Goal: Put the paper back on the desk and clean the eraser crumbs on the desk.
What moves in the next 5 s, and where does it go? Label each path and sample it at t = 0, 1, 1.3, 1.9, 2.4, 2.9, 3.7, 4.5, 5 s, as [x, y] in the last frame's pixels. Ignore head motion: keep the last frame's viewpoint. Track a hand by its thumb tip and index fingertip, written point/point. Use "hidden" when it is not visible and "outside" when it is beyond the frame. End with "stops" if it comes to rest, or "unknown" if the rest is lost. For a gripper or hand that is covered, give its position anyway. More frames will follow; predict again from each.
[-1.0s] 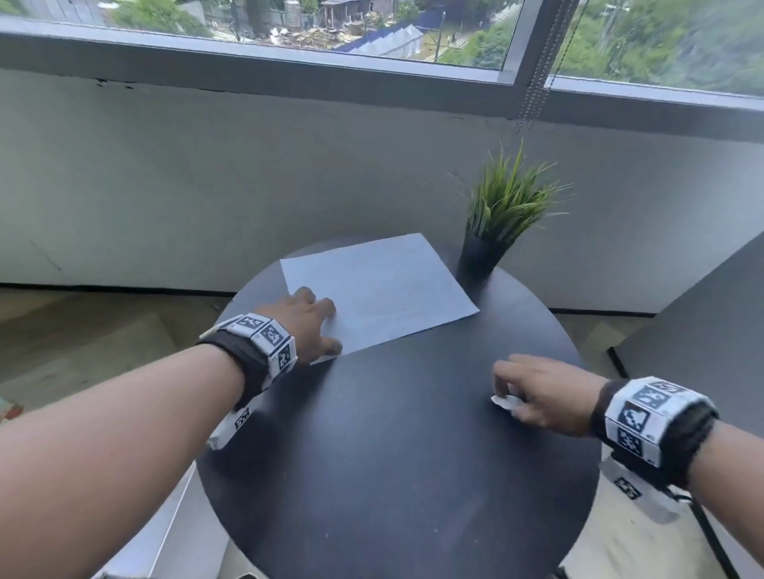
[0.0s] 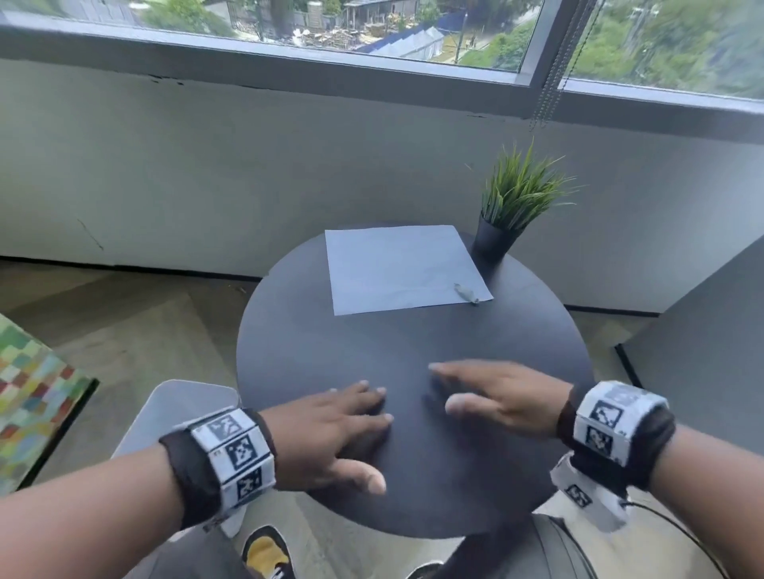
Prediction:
white plastic waste bin: [177, 424] [177, 424] [177, 424] [177, 424] [177, 424] [177, 424] [188, 534] [156, 529] [160, 523]
left hand: [381, 483]/[390, 407] [378, 436]/[360, 377] [348, 423]/[324, 366] [377, 466]/[394, 426] [256, 356]/[264, 339] [173, 445]/[148, 449] [168, 483]/[171, 484] [160, 467]/[169, 466] [161, 464]/[166, 469]
right hand: [447, 402]/[434, 359] [478, 386]/[500, 362] [386, 515]/[395, 428] [431, 427]/[462, 383] [464, 441]/[505, 414] [447, 457]/[493, 424] [223, 524]/[283, 437] [326, 459]/[373, 413] [336, 488]/[380, 433]

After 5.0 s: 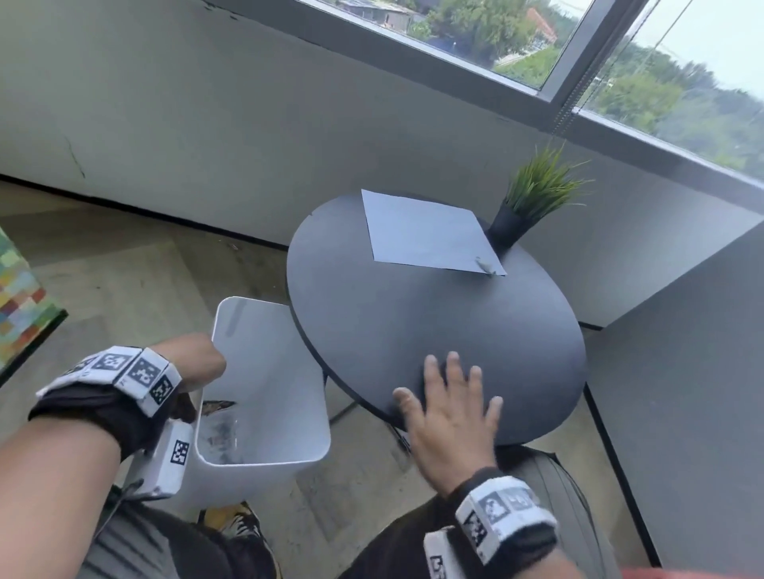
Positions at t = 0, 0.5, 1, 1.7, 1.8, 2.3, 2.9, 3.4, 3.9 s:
left hand: [205, 369]/[206, 377] [210, 365]/[210, 369] [214, 359]/[214, 364] [209, 363]/[214, 363] [211, 363]/[217, 362] [216, 359]/[216, 359] [216, 362]/[214, 365] [217, 356]/[215, 357] [217, 361]/[215, 366]
right hand: [400, 391]/[430, 357] [430, 373]/[461, 354] [458, 342]/[497, 330] [365, 314]/[395, 292] [303, 352]/[321, 302] [341, 403]/[339, 338] [458, 338]/[487, 315] [348, 372]/[371, 317] [271, 321]/[308, 275]

